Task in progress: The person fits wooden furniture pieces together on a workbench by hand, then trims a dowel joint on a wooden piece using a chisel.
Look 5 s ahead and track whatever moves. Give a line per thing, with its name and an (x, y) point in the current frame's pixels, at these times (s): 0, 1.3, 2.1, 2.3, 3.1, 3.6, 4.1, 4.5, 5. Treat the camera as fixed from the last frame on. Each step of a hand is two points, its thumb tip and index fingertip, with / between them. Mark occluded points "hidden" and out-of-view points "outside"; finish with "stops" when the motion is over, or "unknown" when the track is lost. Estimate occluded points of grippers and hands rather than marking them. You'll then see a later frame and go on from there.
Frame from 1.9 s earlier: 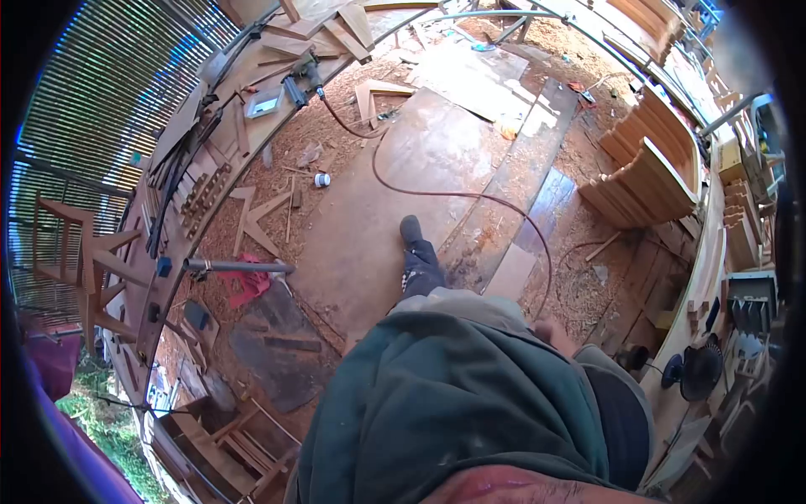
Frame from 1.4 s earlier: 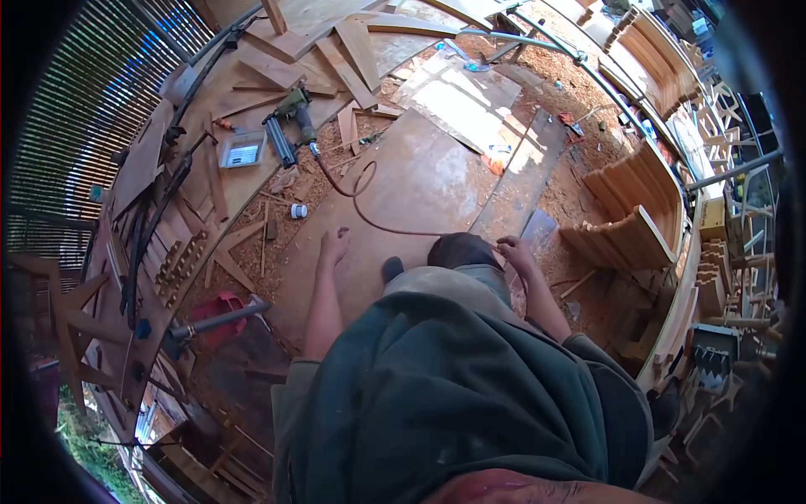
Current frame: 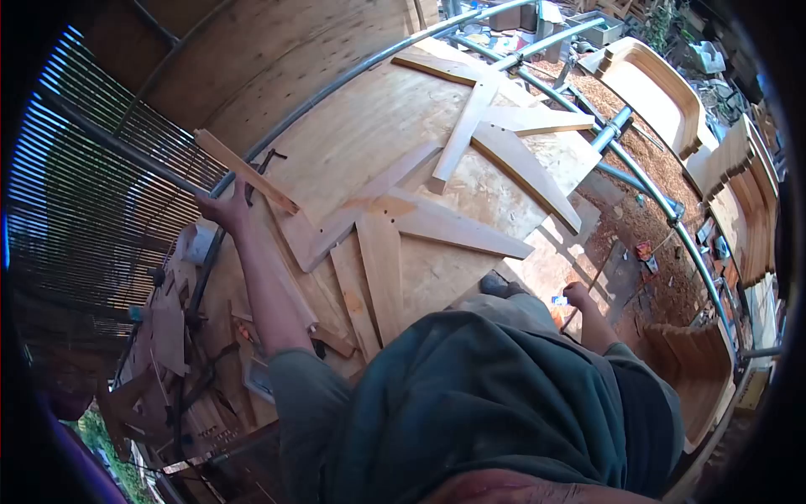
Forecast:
short wooden rail with dowel ends: (247, 171) (363, 146) (466, 19) (455, 35) (450, 55) stops
left hand: (238, 172)/(198, 183) (453, 102)/(451, 85) (417, 131)/(410, 140) stops
right hand: (561, 291)/(562, 292) (459, 116)/(455, 84) (448, 38)/(451, 35) (442, 44)/(444, 40) (443, 69)/(451, 57) (445, 75)/(455, 66) stops

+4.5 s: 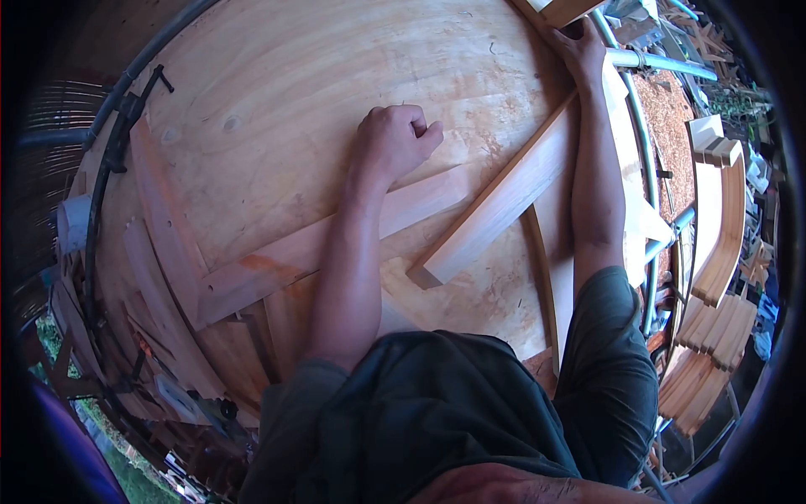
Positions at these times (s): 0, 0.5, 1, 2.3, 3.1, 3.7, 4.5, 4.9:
short wooden rail with dowel ends: (572, 9) (578, 2) (582, 4) (571, 10) outside hidden outside (317, 92)
left hand: (437, 126)/(415, 138) (438, 129)/(416, 137) (438, 127)/(415, 137) (440, 129)/(419, 137) (434, 127)/(412, 135) (375, 434)/(369, 433) (367, 452)/(365, 448) outside
right hand: (547, 28)/(569, 23) (547, 26)/(563, 23) (552, 26)/(562, 22) (546, 29)/(562, 18) (594, 106)/(624, 69) (671, 161)/(691, 112) (304, 15)/outside (303, 90)/(290, 61)

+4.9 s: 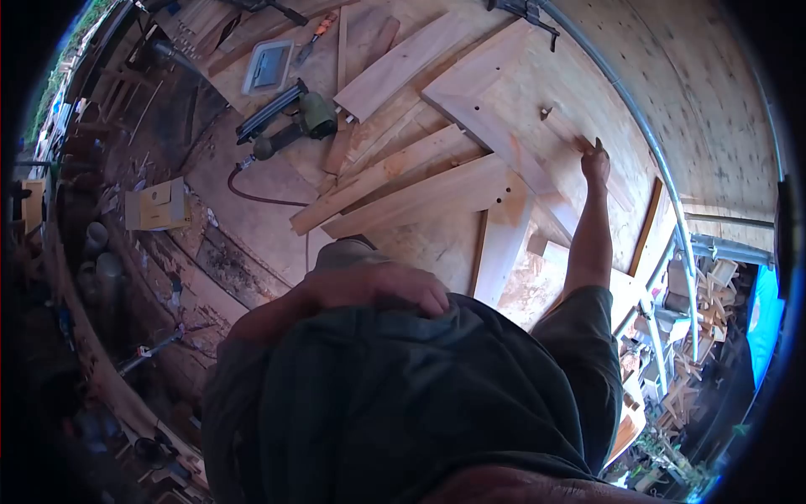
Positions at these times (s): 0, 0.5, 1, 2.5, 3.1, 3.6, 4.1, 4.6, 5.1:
curved wooden rail with an orange stain: (378, 176) (378, 176) (378, 176) (394, 72) (366, 38) (443, 20) (430, 13) (451, 7) (487, 23)
left hand: (405, 340)/(437, 322) (270, 311)/(319, 316) (393, 177)/(397, 151) (498, 102)/(507, 83) (456, 81)/(464, 50) (503, 66)/(505, 51) (494, 59)/(501, 37) (505, 56)/(509, 40) (522, 77)/(526, 64)
right hand: (589, 149)/(597, 137) (496, 244)/(518, 235) (489, 247)/(512, 242) (486, 234)/(497, 207) (510, 210)/(526, 199) (506, 214)/(517, 201) (505, 212)/(512, 202) stops

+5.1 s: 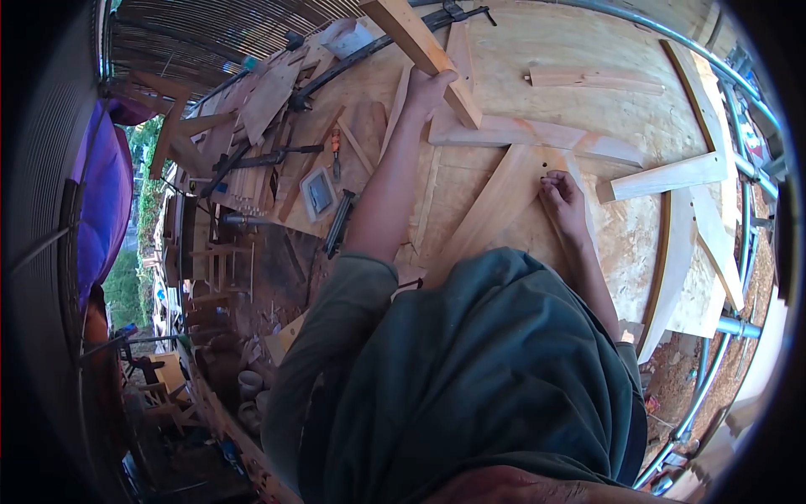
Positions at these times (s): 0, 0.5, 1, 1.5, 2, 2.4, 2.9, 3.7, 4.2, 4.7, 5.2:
curved wooden rail with an orange stain: (428, 53) (441, 51) (445, 47) (445, 48) (443, 51) (445, 51) stops
left hand: (457, 77)/(453, 65) (474, 106)/(461, 91) (476, 116)/(466, 103) (477, 125)/(467, 118) stops

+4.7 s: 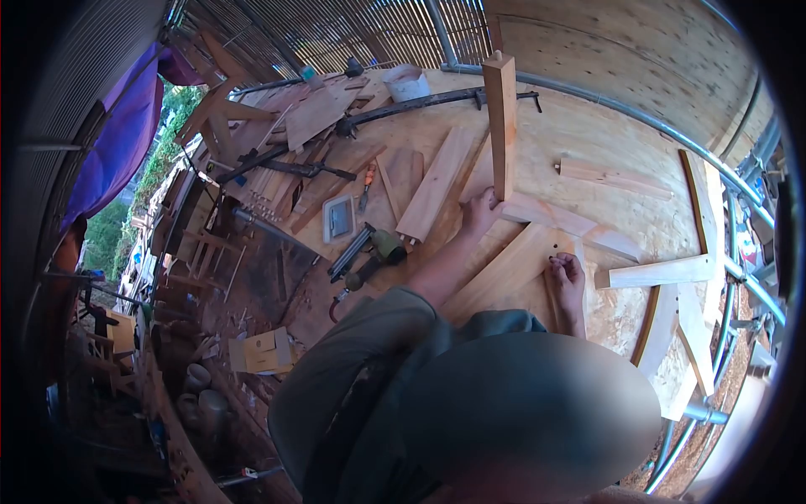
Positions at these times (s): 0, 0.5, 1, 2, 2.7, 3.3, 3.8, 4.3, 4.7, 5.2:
curved wooden rail with an orange stain: (502, 123) (503, 124) (503, 125) (502, 125) (502, 125) (501, 131) (480, 143) (434, 134) (436, 133) (439, 130)

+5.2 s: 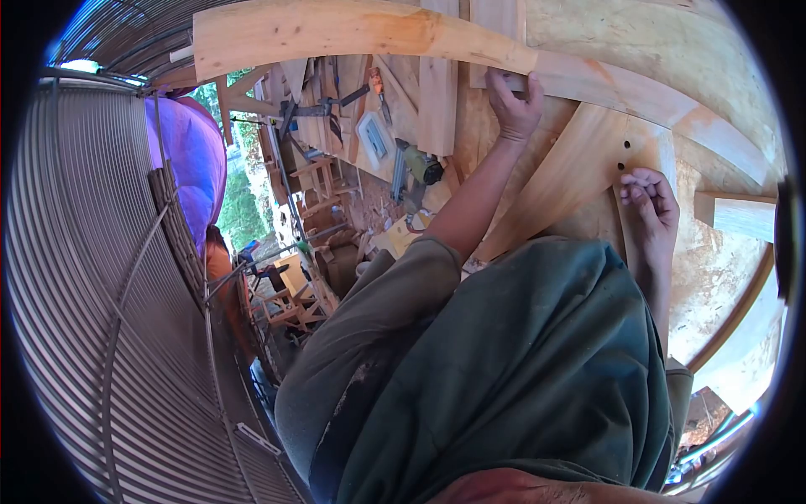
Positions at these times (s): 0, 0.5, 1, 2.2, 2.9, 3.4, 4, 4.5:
curved wooden rail with an orange stain: (371, 30) (373, 24) (374, 22) outside outside outside outside outside
left hand: (533, 77)/(496, 57) (534, 78)/(494, 56) (533, 78)/(493, 56) (533, 84)/(491, 55) (490, 49)/(478, 20) (475, 56)/(463, 32) stops
right hand: (638, 190)/(633, 171) (638, 190)/(633, 171) (638, 190)/(633, 171) (650, 187)/(644, 170) (553, 104)/(575, 65) (513, 78)/(524, 50) (518, 77)/(518, 63) (516, 78)/(518, 58)

